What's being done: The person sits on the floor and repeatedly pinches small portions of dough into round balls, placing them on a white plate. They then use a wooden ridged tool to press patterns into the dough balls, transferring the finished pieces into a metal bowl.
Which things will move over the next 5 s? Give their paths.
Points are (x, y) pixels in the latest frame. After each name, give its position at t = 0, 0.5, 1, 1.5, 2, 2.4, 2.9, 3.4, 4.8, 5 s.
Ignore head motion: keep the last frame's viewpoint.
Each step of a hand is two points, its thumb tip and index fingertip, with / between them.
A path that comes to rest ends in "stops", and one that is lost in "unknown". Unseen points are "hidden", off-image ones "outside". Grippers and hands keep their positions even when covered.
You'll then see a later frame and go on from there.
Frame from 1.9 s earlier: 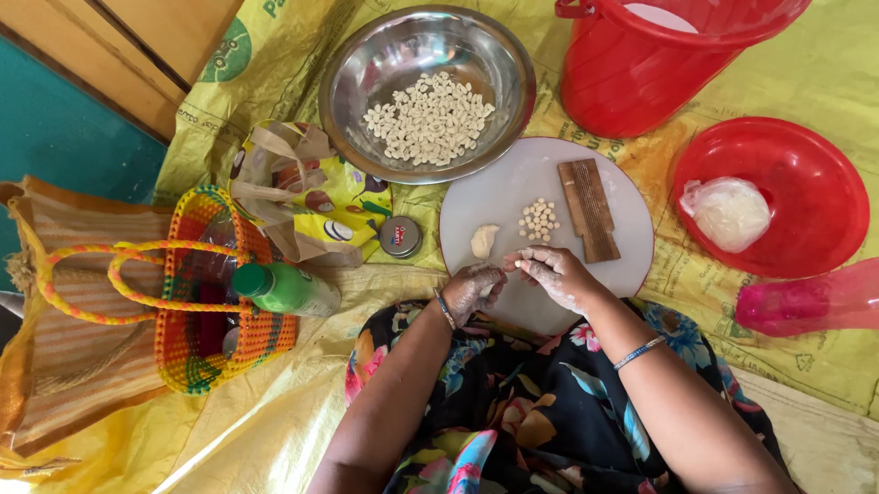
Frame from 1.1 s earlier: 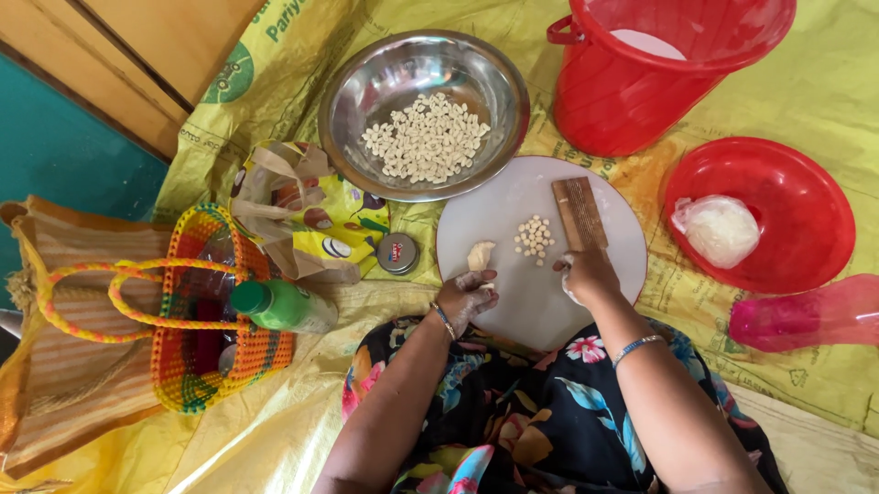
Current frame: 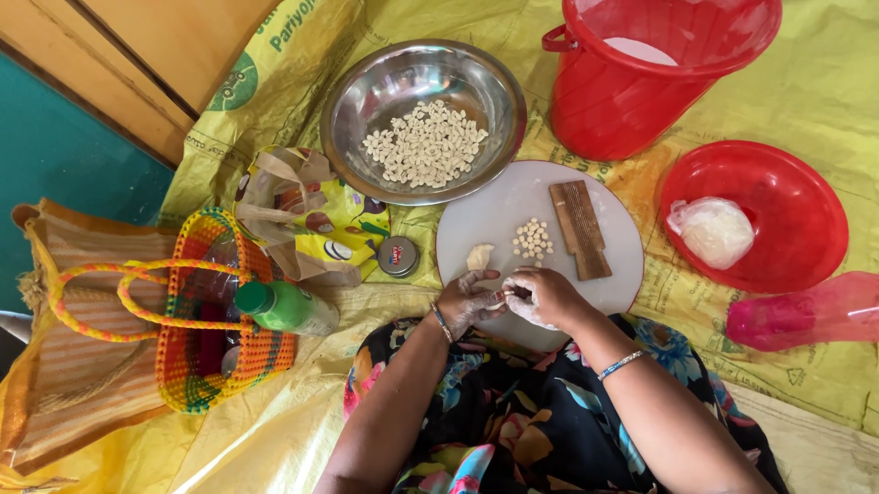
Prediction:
small strip of dough: (499, 295) (476, 301) (494, 290) (492, 291) (493, 293) (491, 295) (490, 297) (490, 296) (486, 301) (483, 294)
left hand: (498, 295)/(496, 277) (482, 284)/(491, 284) (499, 289)/(497, 289) (501, 291)/(497, 289) (499, 291)/(500, 297) (500, 289)/(502, 290) (496, 287)/(500, 289) (497, 288)/(502, 290) (495, 284)/(501, 281) (487, 296)/(492, 279)
right hand: (509, 301)/(509, 293) (522, 270)/(520, 277) (510, 287)/(506, 283) (509, 288)/(504, 282) (509, 299)/(502, 285) (500, 296)/(501, 282) (500, 296)/(503, 278) (498, 299)/(498, 284) (509, 286)/(512, 280) (552, 253)/(551, 260)

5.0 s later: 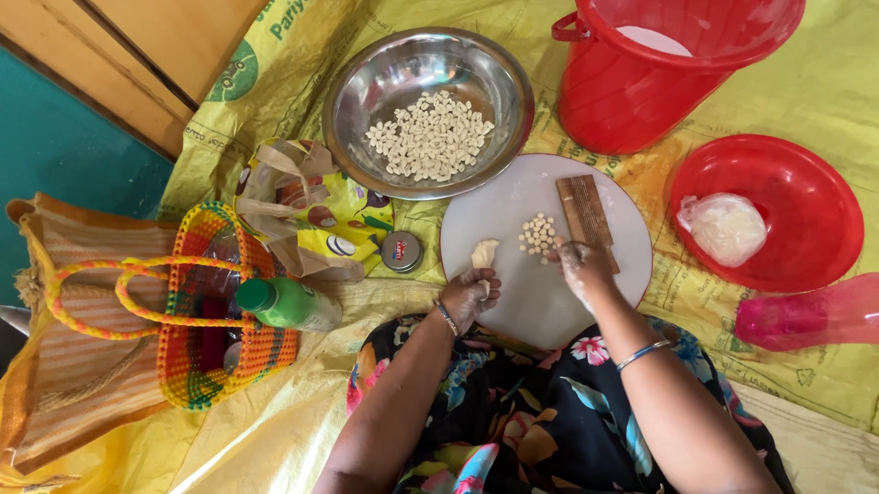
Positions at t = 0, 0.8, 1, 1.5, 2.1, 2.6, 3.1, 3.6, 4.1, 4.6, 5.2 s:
small strip of dough: (485, 288) (504, 290) (500, 294) (500, 295) (485, 299) (487, 298) (487, 297) (487, 299) (484, 300) (489, 298) (495, 285)
right hand: (555, 247)/(554, 255) (512, 302)/(507, 279) (512, 293)/(512, 283) (508, 287)/(503, 280) (519, 277)/(513, 272) (515, 282)/(511, 271) (511, 290)/(505, 274) (510, 285)/(512, 282) (513, 284)/(512, 279) (511, 285)/(517, 275) (510, 287)/(508, 277)

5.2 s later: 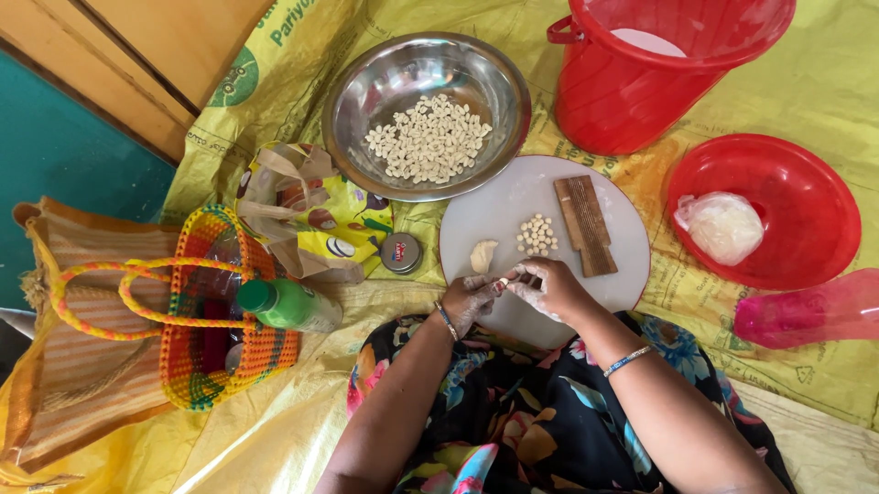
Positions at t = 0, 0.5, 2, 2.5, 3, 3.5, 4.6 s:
right hand: (510, 289)/(509, 279) (511, 283)/(507, 279) (508, 283)/(508, 272) (506, 288)/(506, 272) (506, 290)/(506, 272) (565, 296)/(564, 292) (515, 300)/(508, 280)

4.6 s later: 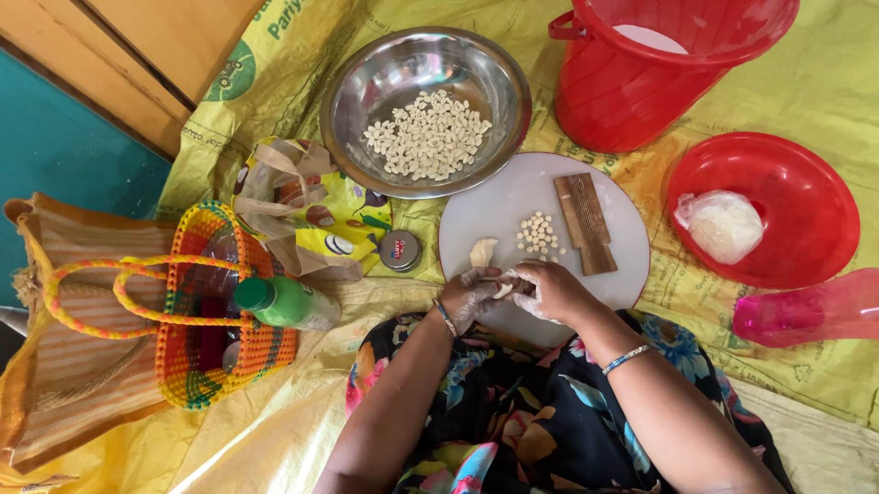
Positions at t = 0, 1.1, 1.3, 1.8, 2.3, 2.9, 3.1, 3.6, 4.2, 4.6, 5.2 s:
small strip of dough: (503, 291) (489, 284) (490, 287) (500, 285) (496, 298) (499, 282) (493, 288) (492, 286) (489, 289) (490, 292) (484, 298)
right hand: (515, 299)/(508, 279) (516, 274)/(509, 272) (514, 278)/(509, 275) (508, 282)/(510, 280) (522, 264)/(522, 261) (517, 274)/(503, 279) (510, 287)/(505, 283) (505, 292)/(504, 282) (511, 286)/(505, 280) (506, 291)/(503, 283) (511, 283)/(514, 274)

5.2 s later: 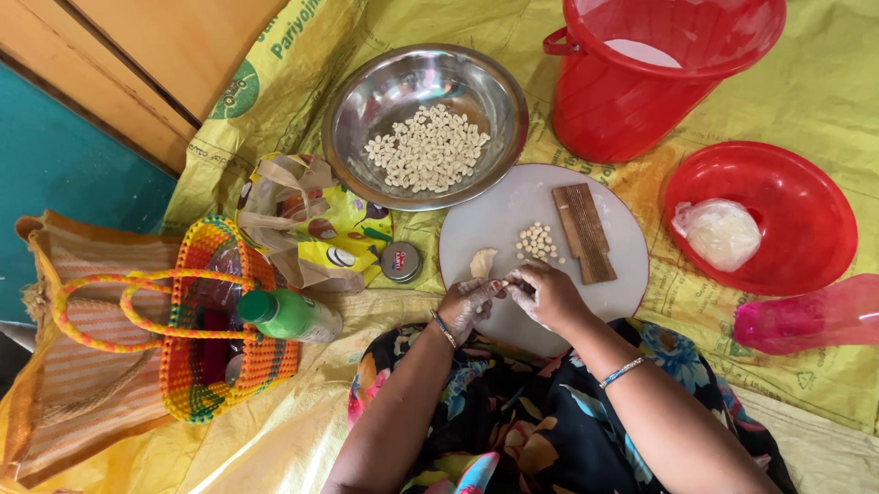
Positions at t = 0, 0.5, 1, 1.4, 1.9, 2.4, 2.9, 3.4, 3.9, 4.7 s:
small strip of dough: (483, 306) (485, 305) (484, 304) (487, 293) (504, 296) (504, 295) (506, 297) (485, 302) (487, 290) (493, 290)
right hand: (510, 291)/(513, 282) (503, 295)/(504, 278) (504, 297)/(502, 278) (571, 261)/(574, 267) (572, 269)/(575, 257) (511, 308)/(509, 287) (510, 297)/(509, 296) (517, 285)/(513, 280) stops

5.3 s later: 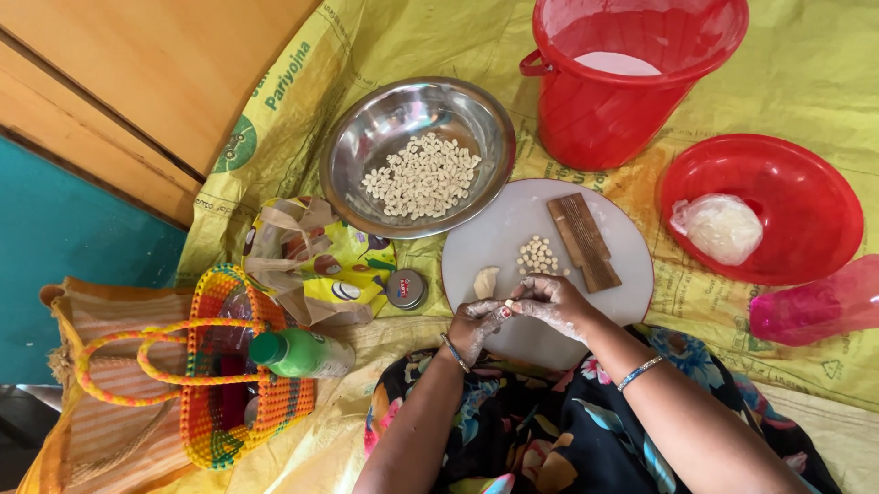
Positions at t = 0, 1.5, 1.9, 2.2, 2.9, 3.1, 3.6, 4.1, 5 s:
small strip of dough: (496, 314) (496, 318) (493, 316) (495, 318) (478, 318) (481, 319) (497, 321) (506, 325) (506, 315)
left hand: (508, 312)/(510, 307) (501, 308)/(508, 307) (495, 305)/(506, 306) (502, 305)/(503, 309) (475, 293)/(481, 308) (487, 309)/(491, 307) (502, 323)/(508, 309) (507, 317)/(513, 301) (504, 313)/(501, 293)
right hand: (515, 307)/(514, 299) (511, 315)/(510, 296) (510, 313)/(511, 296) (511, 314)/(511, 297) (583, 239)/(584, 255) (573, 294)/(573, 293) (572, 268)/(568, 260) (521, 315)/(514, 303) (516, 319)/(515, 303)

